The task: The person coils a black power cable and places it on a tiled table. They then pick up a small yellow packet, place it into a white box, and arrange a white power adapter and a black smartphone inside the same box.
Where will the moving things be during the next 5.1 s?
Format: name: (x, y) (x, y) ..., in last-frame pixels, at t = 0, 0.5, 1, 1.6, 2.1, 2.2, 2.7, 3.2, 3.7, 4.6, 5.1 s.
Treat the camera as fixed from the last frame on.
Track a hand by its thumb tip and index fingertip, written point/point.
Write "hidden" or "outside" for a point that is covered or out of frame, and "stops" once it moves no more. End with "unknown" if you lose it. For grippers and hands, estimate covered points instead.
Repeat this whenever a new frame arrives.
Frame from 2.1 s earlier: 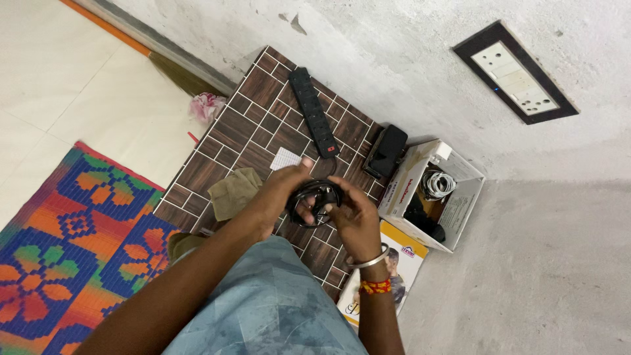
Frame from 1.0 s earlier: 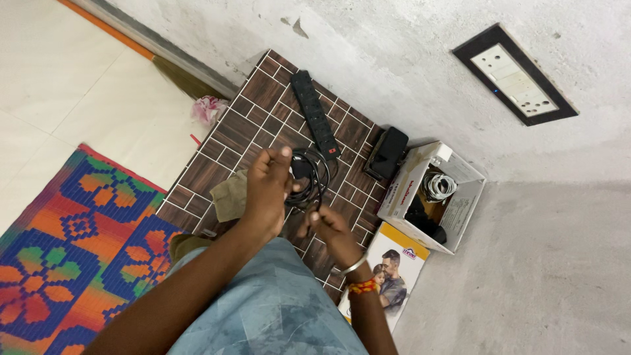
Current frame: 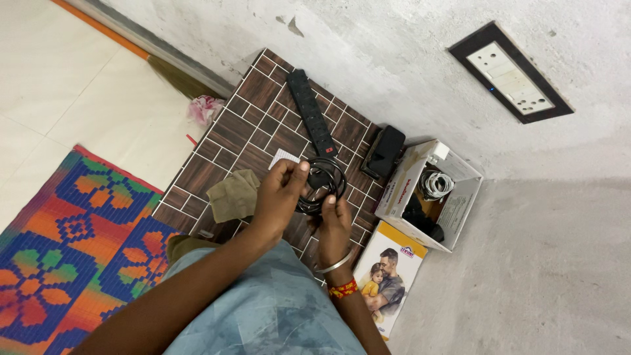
black coiled power cable: (320, 185) (315, 206) (310, 196) (313, 196) (316, 197) (311, 192) (305, 189) (316, 196) (319, 199) (317, 217) (308, 200)
left hand: (305, 165)/(307, 178) (332, 190)/(318, 186) (298, 156)/(305, 175) (295, 155)/(305, 173) (308, 160)/(311, 178) (294, 158)/(303, 176) (283, 153)/(294, 170) (330, 201)/(319, 162) (328, 220)/(326, 176) (327, 193)/(318, 198) (316, 182)/(304, 186)
right hand: (332, 195)/(319, 197) (327, 204)/(329, 205) (318, 200)/(310, 188) (326, 196)/(324, 180) (323, 193)/(337, 169) (315, 196)/(332, 170) (313, 200)/(317, 184) (329, 199)/(337, 172) (339, 197)/(349, 172) (335, 203)/(330, 190) (326, 208)/(326, 192)

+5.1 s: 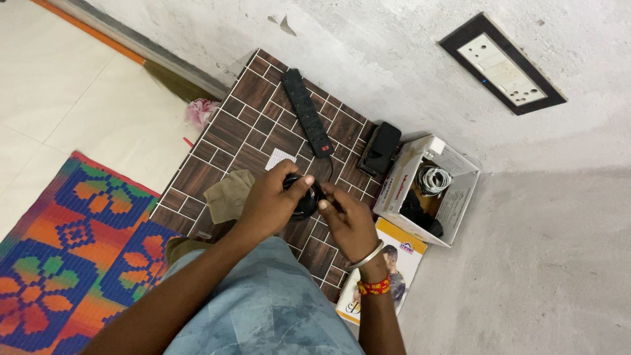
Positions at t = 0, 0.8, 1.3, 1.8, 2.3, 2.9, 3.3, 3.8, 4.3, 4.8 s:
black coiled power cable: (304, 197) (306, 182) (316, 190) (309, 200) (300, 185) (318, 191) (323, 185) (314, 178) (318, 189) (315, 190)
black power strip: (307, 113) (301, 112) (295, 111) (297, 117) (296, 116) (299, 130) (298, 130) (291, 132) (298, 133) (291, 132)
left hand: (310, 179)/(299, 183) (285, 162)/(294, 172) (315, 175)/(302, 145) (313, 169)/(306, 178) (284, 152)/(292, 168) (329, 184)/(318, 156) (324, 175)/(317, 165) (308, 165)/(306, 164) (333, 188)/(311, 186) (320, 169)/(318, 176)
right hand: (321, 205)/(322, 188) (306, 195)/(307, 181) (325, 194)/(329, 182) (309, 196)/(321, 174) (291, 203)/(292, 189) (321, 199)/(327, 191) (321, 190)/(332, 170) (323, 191)/(321, 175) (322, 189)/(327, 179) (340, 198)/(321, 178)

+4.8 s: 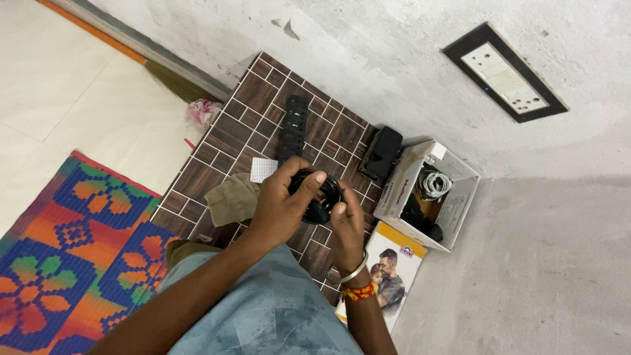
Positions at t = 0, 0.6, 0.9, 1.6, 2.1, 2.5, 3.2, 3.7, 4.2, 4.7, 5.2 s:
black coiled power cable: (317, 195) (320, 193) (316, 187) (319, 181) (308, 218) (311, 203) (303, 192) (310, 208) (317, 191) (304, 182) (317, 190)
black power strip: (292, 138) (289, 137) (300, 137) (301, 152) (309, 162) (304, 159) (300, 157) (307, 168) (300, 159) hidden hidden
left hand: (321, 175)/(319, 181) (317, 169)/(319, 174) (315, 167)/(315, 168) (302, 163)/(301, 165) (323, 192)/(322, 179) (318, 177)/(309, 184) (286, 157)/(291, 170) (320, 190)/(314, 184) (309, 179)/(311, 171) (296, 166)/(300, 164) (307, 177)/(308, 175)
right hand: (341, 203)/(322, 183) (309, 223)/(310, 189) (329, 200)/(322, 194) (323, 192)/(332, 195) (312, 220)/(324, 209) (306, 206)/(339, 172) (300, 204)/(302, 187) (325, 208)/(330, 202) (318, 201)/(319, 186) (322, 202)/(316, 196) (329, 201)/(329, 197)

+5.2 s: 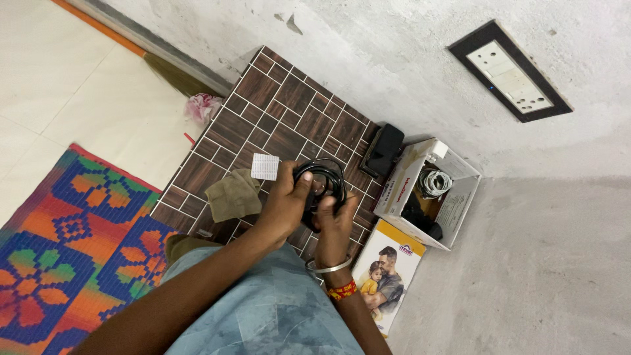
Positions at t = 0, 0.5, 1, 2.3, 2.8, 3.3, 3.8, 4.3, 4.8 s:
black coiled power cable: (319, 187) (318, 205) (326, 199) (335, 206) (332, 194) (336, 195) (344, 215) (329, 207) (317, 207)
left hand: (309, 174)/(310, 172) (320, 178)/(319, 173) (324, 171)/(326, 179) (330, 183)/(329, 173) (332, 180)/(329, 185) (338, 181)/(339, 180) (346, 201)/(342, 207) (333, 191)/(328, 194) (317, 188)/(310, 176)
right hand: (330, 198)/(331, 194) (324, 204)/(329, 200) (332, 195)/(339, 184) (355, 196)/(348, 196) (359, 193)/(346, 177) (356, 211)/(341, 183) (345, 194)/(337, 201) (359, 211)/(344, 190) (341, 229)/(339, 187)

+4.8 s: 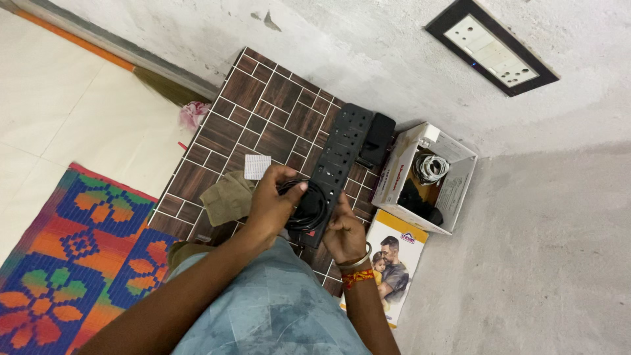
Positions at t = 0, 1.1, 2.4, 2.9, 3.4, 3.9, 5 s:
black coiled power cable: (306, 205) (334, 224) (336, 226) (337, 225) (344, 224) (346, 220) (345, 227)
black power strip: (332, 174) (345, 201) (350, 201) (350, 206) stops
left hand: (304, 186)/(296, 175) (333, 211)/(329, 189) (339, 214)/(337, 201) (334, 220)/(339, 198) (341, 221)/(345, 201) (319, 227)/(325, 211) (228, 203)/(227, 197)
right hand: (333, 225)/(328, 183) (351, 218)/(341, 210) (345, 227)/(348, 220) (336, 235)/(343, 234) (345, 232)/(356, 226) (346, 233)/(365, 221) (259, 219)/(270, 203)

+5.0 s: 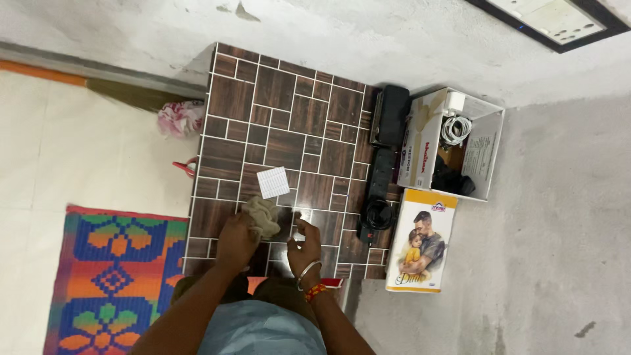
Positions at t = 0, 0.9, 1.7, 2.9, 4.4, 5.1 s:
olive green cloth: (260, 218) (258, 237) (232, 213) (226, 190) stops
small yellow and white packet: (273, 182) (273, 182) (273, 182) (270, 189) (227, 282) (228, 343)
left hand: (255, 231)/(251, 225) (241, 269)/(238, 253) (200, 235)/(208, 222) (259, 209)/(258, 175) (219, 317)/(231, 261) outside/(236, 310)
right hand: (291, 239)/(298, 220) (268, 247)/(266, 245) (229, 252)/(245, 231) (270, 203)/(288, 184) (220, 312)/(223, 304) outside

